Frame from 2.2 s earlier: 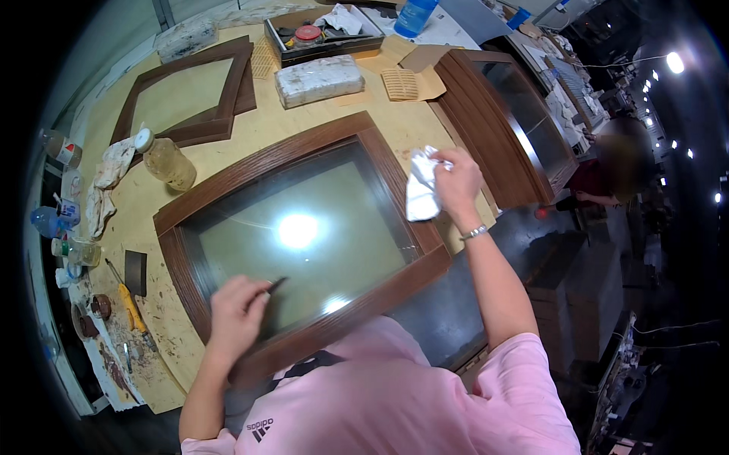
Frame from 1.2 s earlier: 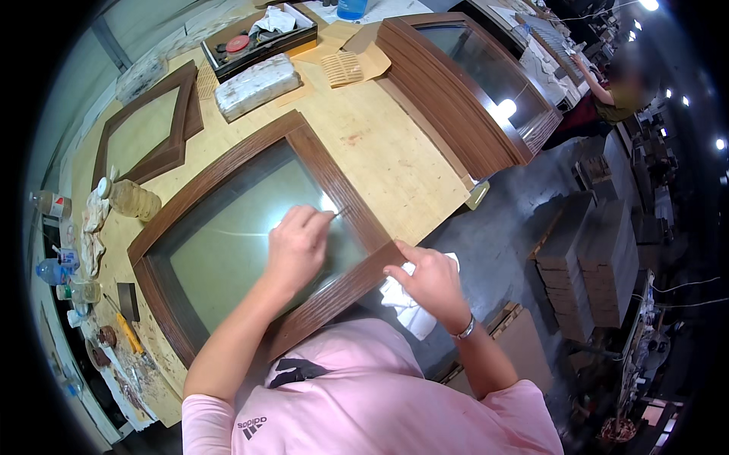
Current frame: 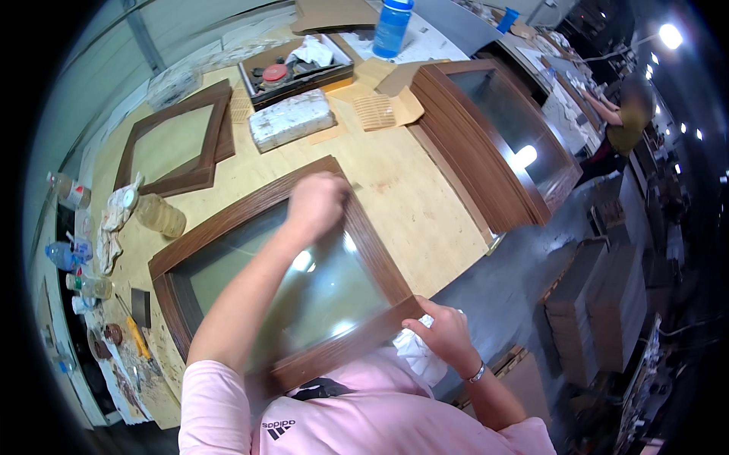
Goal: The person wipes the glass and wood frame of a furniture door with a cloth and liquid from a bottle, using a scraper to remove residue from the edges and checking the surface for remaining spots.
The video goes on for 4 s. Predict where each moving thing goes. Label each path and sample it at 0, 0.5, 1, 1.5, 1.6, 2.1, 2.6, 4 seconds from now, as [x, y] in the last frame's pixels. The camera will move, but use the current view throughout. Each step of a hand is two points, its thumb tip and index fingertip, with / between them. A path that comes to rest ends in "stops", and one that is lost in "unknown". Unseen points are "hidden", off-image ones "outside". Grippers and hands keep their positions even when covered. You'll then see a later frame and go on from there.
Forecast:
white cloth: [421, 350] [439, 346] [334, 334] [337, 328] [336, 330] [324, 336] [197, 341] [221, 347]
thin metal scraper blade: [353, 188] [155, 246] [153, 250] [151, 254] [153, 256] [154, 300] [161, 343] [161, 343]
left hand: [336, 197]/[344, 191] [153, 256]/[153, 250] [162, 284]/[162, 278] [153, 263]/[153, 258] [151, 263]/[153, 257] [163, 322]/[158, 311] [196, 368]/[188, 343] [215, 372]/[213, 349]
right hand: [405, 324]/[418, 297] [435, 318]/[442, 304] [325, 319]/[325, 309] [330, 315]/[332, 305] [330, 317]/[332, 306] [321, 314]/[324, 304] [190, 216]/[205, 203] [258, 310]/[244, 286]

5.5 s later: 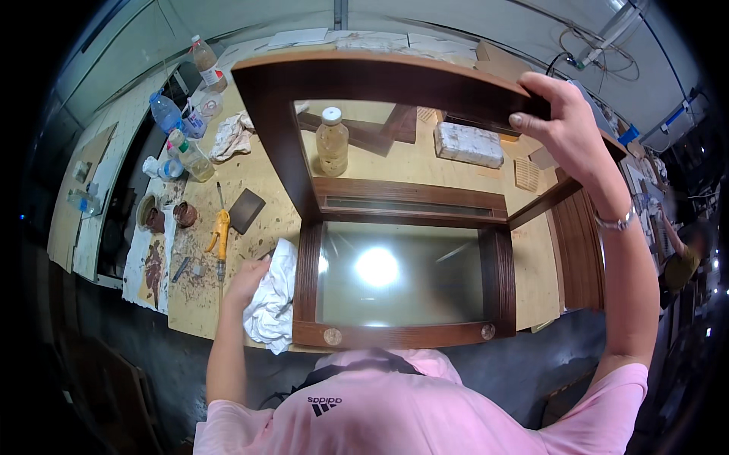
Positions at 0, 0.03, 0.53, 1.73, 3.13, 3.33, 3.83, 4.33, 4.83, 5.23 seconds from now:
wooden door with glass pane: [410, 154] [413, 150] [425, 144] [449, 138] stops
thin metal scraper blade: [267, 255] [267, 255] hidden [410, 205] stops
left hand: [270, 257]/[278, 267] [272, 258]/[279, 267] [256, 268]/[257, 265] [390, 212]/[398, 207] [392, 213]/[400, 208] [395, 213]/[400, 208] [398, 212]/[400, 211] [396, 214]/[398, 212] [395, 218]/[400, 214] [389, 220]/[402, 212]
right hand: [513, 116]/[518, 91] [511, 110]/[515, 84] [491, 84]/[491, 60] [458, 74]/[483, 64] stops

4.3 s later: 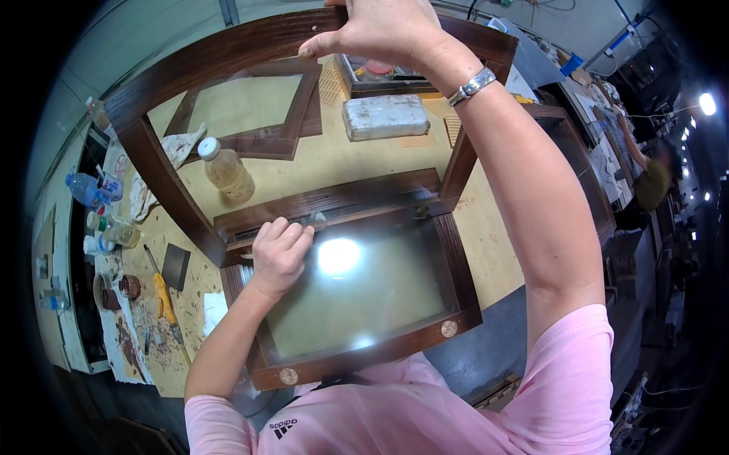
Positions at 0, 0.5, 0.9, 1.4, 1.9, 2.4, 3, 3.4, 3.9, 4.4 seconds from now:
left hand: [307, 236]/[308, 234] [308, 239]/[310, 235] [302, 244]/[311, 232] [309, 236]/[307, 236] [309, 235]/[308, 235] [311, 236]/[310, 234] [304, 240]/[310, 230] [304, 237]/[311, 230] [303, 252]/[317, 237] [297, 250]/[307, 239]
right hand: [306, 51]/[345, 23] [304, 50]/[346, 26] [304, 52]/[347, 27] [306, 52]/[346, 25] [305, 52]/[337, 22] [304, 54]/[341, 22] [304, 56]/[336, 16] [305, 54]/[341, 17] [290, 65]/[331, 31] [294, 59]/[335, 34]

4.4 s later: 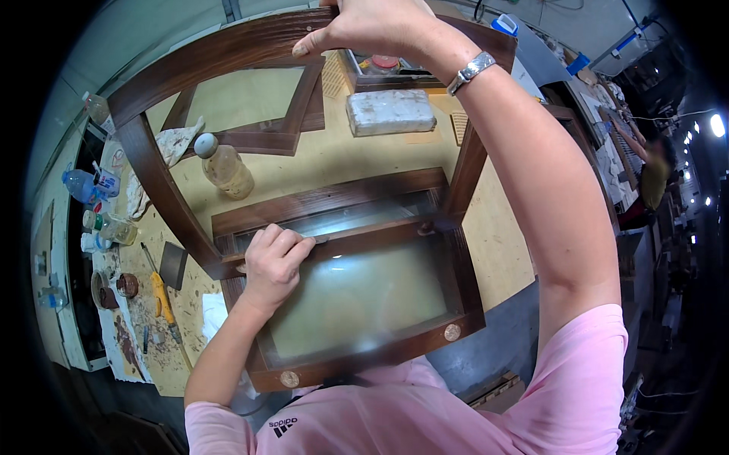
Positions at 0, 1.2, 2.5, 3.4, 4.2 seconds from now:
wooden door with glass pane: [326, 150] [321, 157] [323, 168] [320, 172] [318, 178]
thin metal scraper blade: [320, 240] [340, 250] [320, 261] [339, 263] [338, 263]
left hand: [298, 251]/[309, 241] [317, 267]/[333, 248] [297, 274]/[310, 261] [316, 279]/[329, 264] [317, 281]/[329, 264]
right hand: [299, 51]/[344, 25] [306, 59]/[343, 38] [300, 70]/[341, 47] [299, 74]/[344, 48] [301, 78]/[340, 53]

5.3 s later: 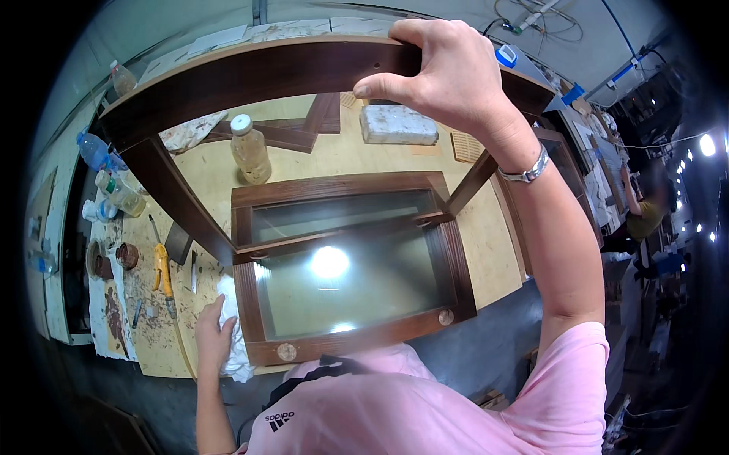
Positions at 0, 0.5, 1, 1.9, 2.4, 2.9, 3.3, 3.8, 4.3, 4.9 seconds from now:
wooden door with glass pane: [333, 171] [340, 165] [336, 209] [337, 232] [333, 246] [325, 252] [331, 253] [340, 264] stops
white cloth: [235, 332] [274, 313] [266, 311] [294, 310] [259, 322] [227, 373] [220, 331] stops
thin metal scraper blade: [194, 273] [194, 273] [194, 273] [194, 273] [194, 273] [194, 273] [194, 261] [257, 285] [327, 311] hidden
left hand: [227, 319]/[220, 297] [266, 324]/[264, 305] [253, 303]/[256, 295] [334, 310]/[343, 299] [269, 325]/[273, 309] [224, 321]/[230, 316] [196, 275]/[191, 268] [241, 298]/[247, 287] [311, 333]/[328, 321] [324, 339]/[334, 324]
right hand: [356, 91]/[395, 56] [350, 86]/[388, 56] [333, 124]/[355, 112] [327, 158]/[355, 152] [325, 173]/[348, 162] [334, 179]/[353, 169] [352, 172]/[358, 159] [453, 249]/[469, 233] [461, 242]/[472, 233] [464, 242]/[471, 235]

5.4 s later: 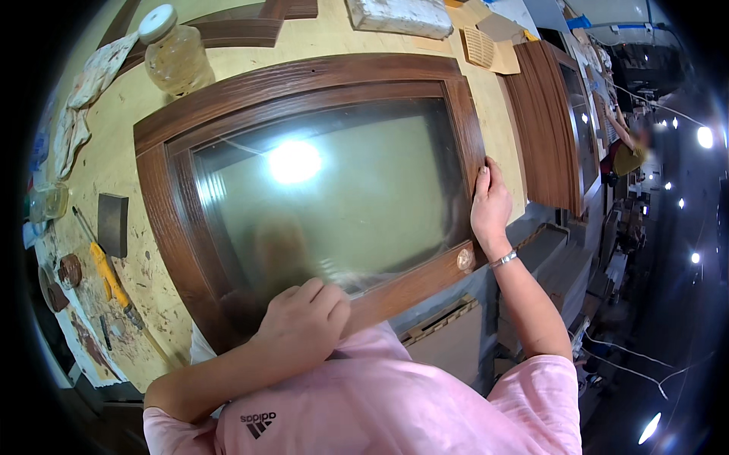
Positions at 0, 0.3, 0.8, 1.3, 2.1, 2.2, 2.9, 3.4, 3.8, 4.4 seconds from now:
wooden door with glass pane: [322, 191] [323, 192] [322, 189] [322, 191] [321, 192] [322, 192] [326, 195] [324, 195] [337, 195] [321, 192]
white cloth: [202, 345] [202, 345] [202, 345] [202, 345] [202, 345] [202, 345] [202, 345] [202, 345] [202, 345] [279, 202]
thin metal scraper blade: hidden hidden hidden hidden hidden hidden hidden [250, 259] [135, 244] [135, 244]
left hand: [334, 322]/[344, 299] [340, 316]/[355, 292] [341, 320]/[354, 298] [340, 319]/[354, 295] [354, 290]/[360, 284] [352, 291]/[357, 286] [375, 283]/[375, 282] [225, 273]/[233, 266] [179, 321]/[169, 295] [375, 244]/[406, 224]

